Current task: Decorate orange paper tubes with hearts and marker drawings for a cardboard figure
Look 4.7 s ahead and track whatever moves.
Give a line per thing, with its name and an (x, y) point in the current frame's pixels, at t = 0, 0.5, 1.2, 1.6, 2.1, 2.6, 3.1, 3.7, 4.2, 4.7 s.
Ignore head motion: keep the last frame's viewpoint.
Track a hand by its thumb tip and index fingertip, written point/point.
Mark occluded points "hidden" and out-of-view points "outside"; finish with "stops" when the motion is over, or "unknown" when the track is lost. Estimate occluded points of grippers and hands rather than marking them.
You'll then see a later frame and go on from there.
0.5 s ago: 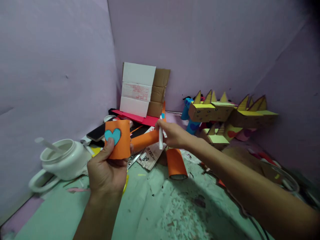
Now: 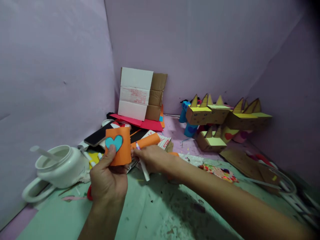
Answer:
orange tube with blue heart: (118, 146) (159, 162) (184, 179) (185, 184) (181, 174) (184, 177) (179, 175) (179, 177) (180, 176) (185, 180)
white marker with purple band: (142, 164) (209, 171) (227, 222) (219, 221) (264, 199) (250, 203) (232, 198) (232, 205) (230, 207) (235, 208)
white cap of purple marker: hidden (188, 163) (211, 196) (206, 197) (204, 185) (210, 189) (201, 186) (202, 191) (205, 194) (202, 194)
left hand: (114, 145)/(112, 140) (163, 159)/(159, 153) (192, 183)/(185, 172) (193, 184)/(187, 184) (185, 172)/(179, 172) (189, 174)/(184, 171) (187, 175)/(177, 171) (185, 180)/(180, 179) (185, 177)/(178, 177) (190, 180)/(181, 182)
right hand: (143, 165)/(136, 160) (187, 161)/(200, 158) (198, 190)/(205, 198) (195, 192)/(198, 200) (236, 178)/(223, 186) (225, 183)/(213, 188) (212, 185)/(205, 187) (209, 195)/(203, 191) (201, 197)/(198, 194) (208, 202)/(207, 199)

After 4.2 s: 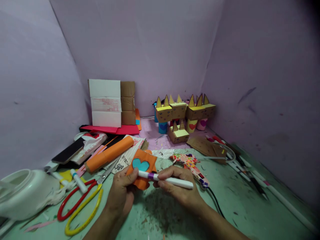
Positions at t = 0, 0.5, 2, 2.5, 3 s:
white marker with purple band: (170, 180) (171, 180) hidden hidden (259, 178)
white marker with blue band: (78, 181) (78, 181) (78, 181) (116, 187) (164, 194)
white cap of purple marker: (143, 174) (146, 176) hidden hidden (246, 159)
white cap of blue marker: (73, 172) (73, 172) (73, 172) (110, 177) (158, 183)
right hand: (157, 181)/(158, 180) (161, 183)/(163, 181) (84, 168)/(86, 172) unknown

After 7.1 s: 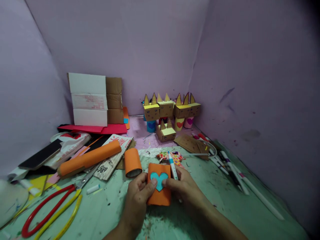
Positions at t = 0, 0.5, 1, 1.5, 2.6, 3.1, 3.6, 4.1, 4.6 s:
orange tube with blue heart: (159, 184) (158, 184) (158, 185) (159, 186) (157, 182) (158, 185) (159, 185) (163, 191) (164, 192)
white marker with blue band: (174, 169) (173, 170) (173, 170) (175, 169) (202, 151) (182, 170) (175, 172) (178, 173) (179, 174)
left hand: (158, 179)/(159, 180) (163, 181)/(163, 187) (162, 182)/(161, 190) (164, 183)/(165, 185) (160, 176)/(163, 184) (163, 178)/(160, 193) (162, 183)/(160, 194) (162, 185)/(160, 200) (163, 185)/(162, 202)
right hand: (162, 182)/(160, 173) (161, 183)/(161, 173) (159, 181)/(161, 173) (161, 182)/(162, 172) (194, 162)/(188, 149) (170, 172)/(167, 170) (159, 176)/(166, 162) (159, 180)/(169, 167) (162, 180)/(169, 170)

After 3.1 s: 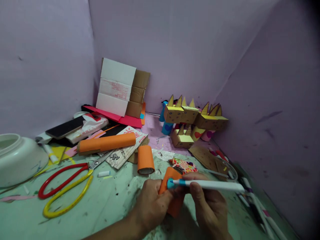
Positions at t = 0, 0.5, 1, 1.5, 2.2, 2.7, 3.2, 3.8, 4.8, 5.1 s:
orange tube with blue heart: (173, 191) (174, 191) (178, 199) (179, 201) (178, 193) stops
white marker with blue band: (207, 185) (196, 184) (199, 186) (199, 188) (206, 186) (209, 187) (209, 184) (205, 189) (216, 212) (215, 211)
left hand: (180, 186)/(173, 200) (178, 191)/(173, 201) (179, 193)/(172, 208) (180, 193)/(172, 210) (180, 186)/(175, 199) (181, 186)/(175, 201) (181, 189)/(177, 200) (180, 187)/(174, 201) (178, 193)/(172, 207) (178, 193)/(172, 207)
right hand: (192, 182)/(186, 178) (178, 182)/(185, 170) (178, 187)/(188, 176) (179, 188)/(186, 179) (183, 194)/(191, 178) (185, 195)/(193, 180) (185, 197)/(191, 179) (183, 190)/(189, 178) (189, 194)/(184, 205) (188, 193)/(182, 205)

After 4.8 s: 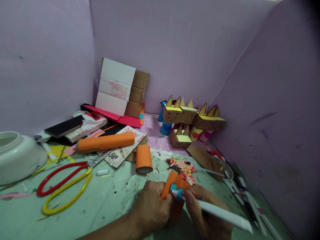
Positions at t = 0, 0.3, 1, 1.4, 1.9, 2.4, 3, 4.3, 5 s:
white marker with blue band: (211, 209) (210, 208) (209, 208) (210, 205) (214, 200) (220, 200) (213, 198) (215, 193) (210, 191)
right hand: (186, 192)/(180, 202) (185, 191)/(179, 203) (183, 192)/(178, 203) (185, 189)/(180, 200) (189, 183)/(183, 193) (196, 183)/(189, 192) (190, 183)/(184, 192) (196, 179)/(189, 188) (194, 177)/(185, 186)

